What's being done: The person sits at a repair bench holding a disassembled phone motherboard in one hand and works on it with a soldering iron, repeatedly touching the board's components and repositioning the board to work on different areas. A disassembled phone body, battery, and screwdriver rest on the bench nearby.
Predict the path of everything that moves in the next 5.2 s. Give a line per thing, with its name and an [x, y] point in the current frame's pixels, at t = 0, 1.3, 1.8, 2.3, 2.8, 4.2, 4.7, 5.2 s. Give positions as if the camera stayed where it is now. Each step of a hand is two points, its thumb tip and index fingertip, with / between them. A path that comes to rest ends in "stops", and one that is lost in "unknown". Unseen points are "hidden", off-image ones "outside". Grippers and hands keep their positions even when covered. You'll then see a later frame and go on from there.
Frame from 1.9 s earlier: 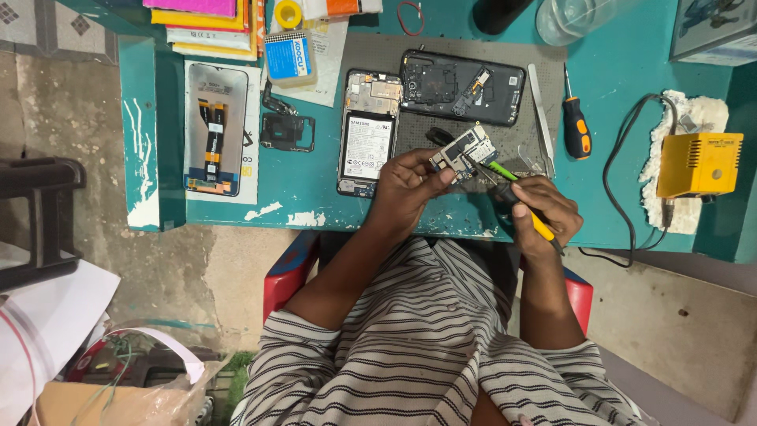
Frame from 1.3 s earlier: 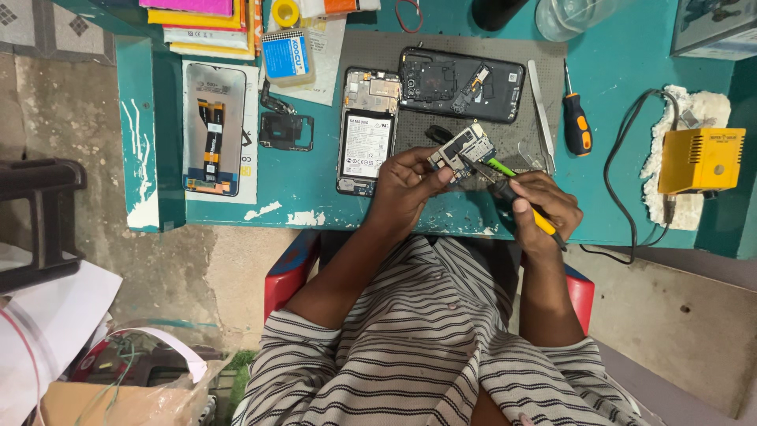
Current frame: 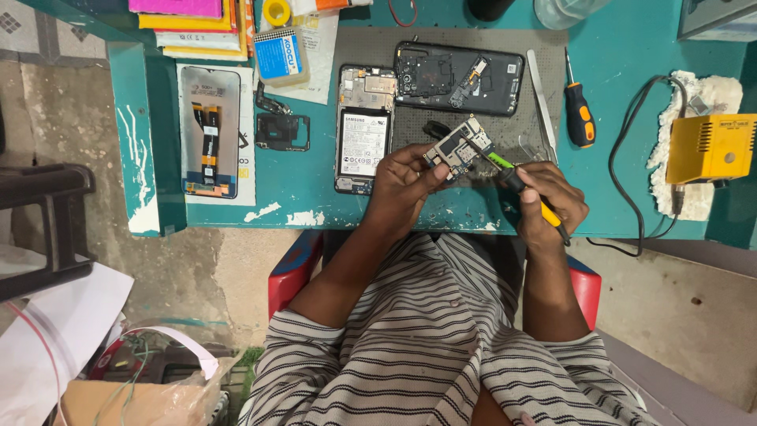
phone motherboard: [459, 148] [458, 149] [456, 148] [454, 145] [455, 145] [467, 163] [454, 158] [451, 160]
yellow-handled soldering iron: [528, 193] [532, 192] [528, 190] [510, 196] [507, 199] [550, 140] [512, 203] [500, 205]
left hand: [442, 168]/[443, 149] [441, 169]/[443, 150] [440, 170]/[440, 151] [437, 168]/[438, 149] [438, 167]/[439, 150] [453, 181]/[451, 165] [440, 160]/[438, 150] [439, 162]/[439, 155]
right hand: [524, 188]/[520, 172] [530, 192]/[530, 168] [522, 189]/[527, 170] [498, 199]/[509, 188] [492, 204]/[502, 194] [494, 163]/[533, 128] [512, 215]/[533, 187] [490, 203]/[500, 196]

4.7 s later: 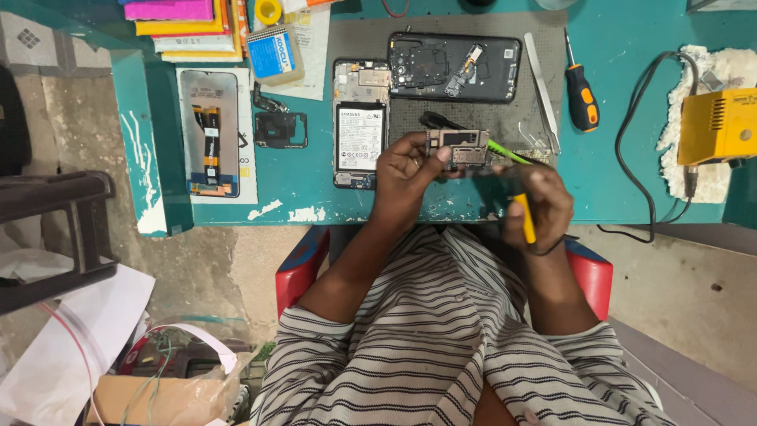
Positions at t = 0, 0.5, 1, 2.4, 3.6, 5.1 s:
right hand: [517, 204]/[538, 174] [495, 193]/[506, 186] [503, 194]/[512, 183] [503, 192]/[512, 186] [504, 200]/[514, 193] [505, 201]/[510, 196]

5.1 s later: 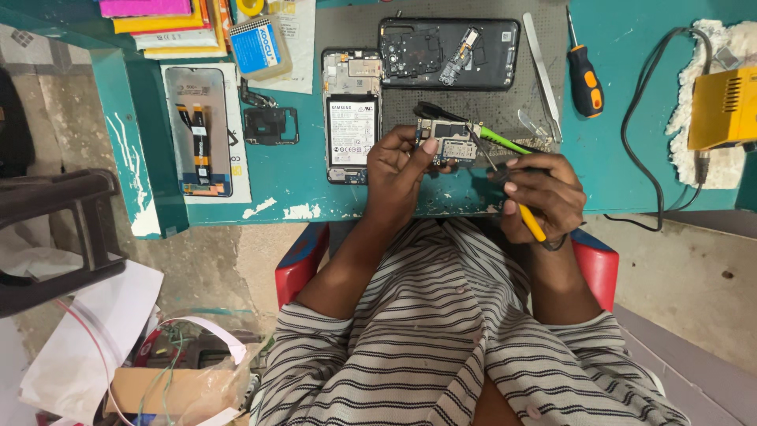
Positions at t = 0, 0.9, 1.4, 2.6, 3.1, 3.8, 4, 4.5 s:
phone motherboard: [447, 142] [446, 142] [447, 142] [467, 154] [469, 149] [455, 130] stops
yellow-handled soldering iron: [510, 191] [505, 192] [507, 188] [525, 174] [523, 176] [515, 186] [514, 186] [506, 187]
left hand: [430, 143]/[434, 138] [429, 142]/[432, 137] [431, 142]/[432, 139] [458, 165]/[447, 122] [458, 162]/[460, 146] [448, 153]/[442, 123] [448, 159]/[445, 136] [449, 157]/[446, 135]
right hand: [505, 191]/[511, 185] [496, 194]/[502, 185] [502, 189]/[507, 183] [491, 179]/[522, 167] [486, 171]/[519, 164] [509, 188]/[518, 173] [506, 184]/[515, 173] [492, 181]/[504, 175]

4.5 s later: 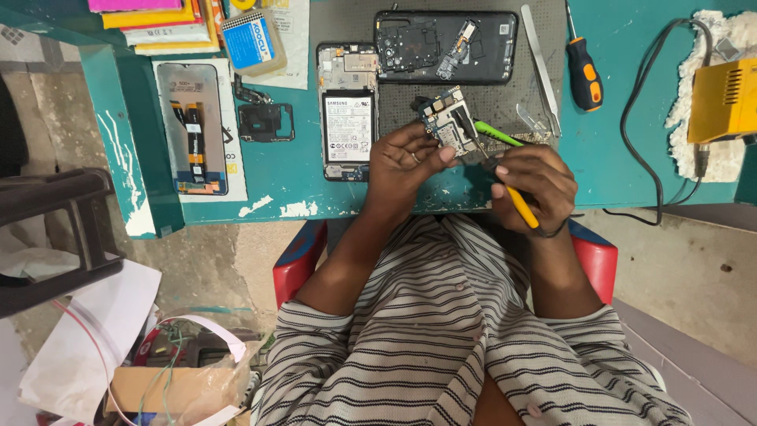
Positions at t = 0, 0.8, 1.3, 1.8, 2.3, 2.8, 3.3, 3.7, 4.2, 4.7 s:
right hand: [491, 176]/[503, 170] [480, 178]/[486, 175] [483, 183]/[488, 180] [482, 181]/[488, 178] [495, 176]/[506, 167] [485, 179]/[498, 172] [483, 179]/[491, 173] [478, 177]/[487, 171] [479, 172]/[488, 168] [487, 183]/[495, 176]

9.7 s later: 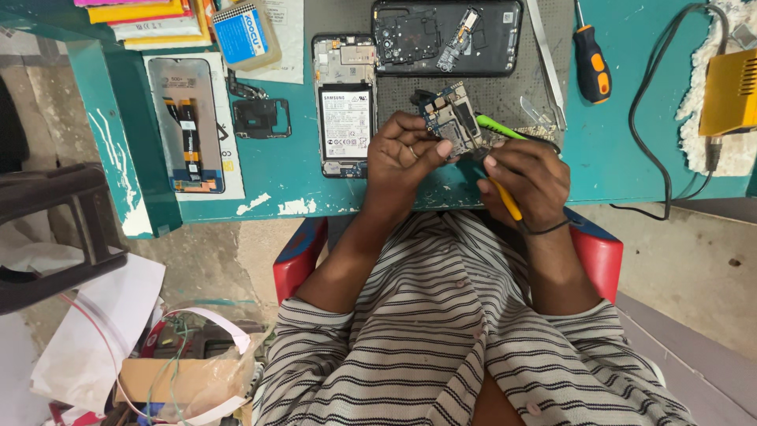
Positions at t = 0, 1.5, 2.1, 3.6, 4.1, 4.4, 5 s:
phone motherboard: [451, 118] [442, 111] [438, 110] [465, 129] stops
yellow-handled soldering iron: [493, 176] [488, 183] [497, 179] [549, 156] stops
left hand: [445, 146]/[427, 125] [434, 136]/[419, 123] [435, 138]/[414, 128] [447, 159]/[441, 118] stops
right hand: [476, 173]/[488, 166] [476, 179]/[483, 172] [488, 172]/[494, 168] [550, 150]/[547, 142] [547, 150]/[545, 140] stops

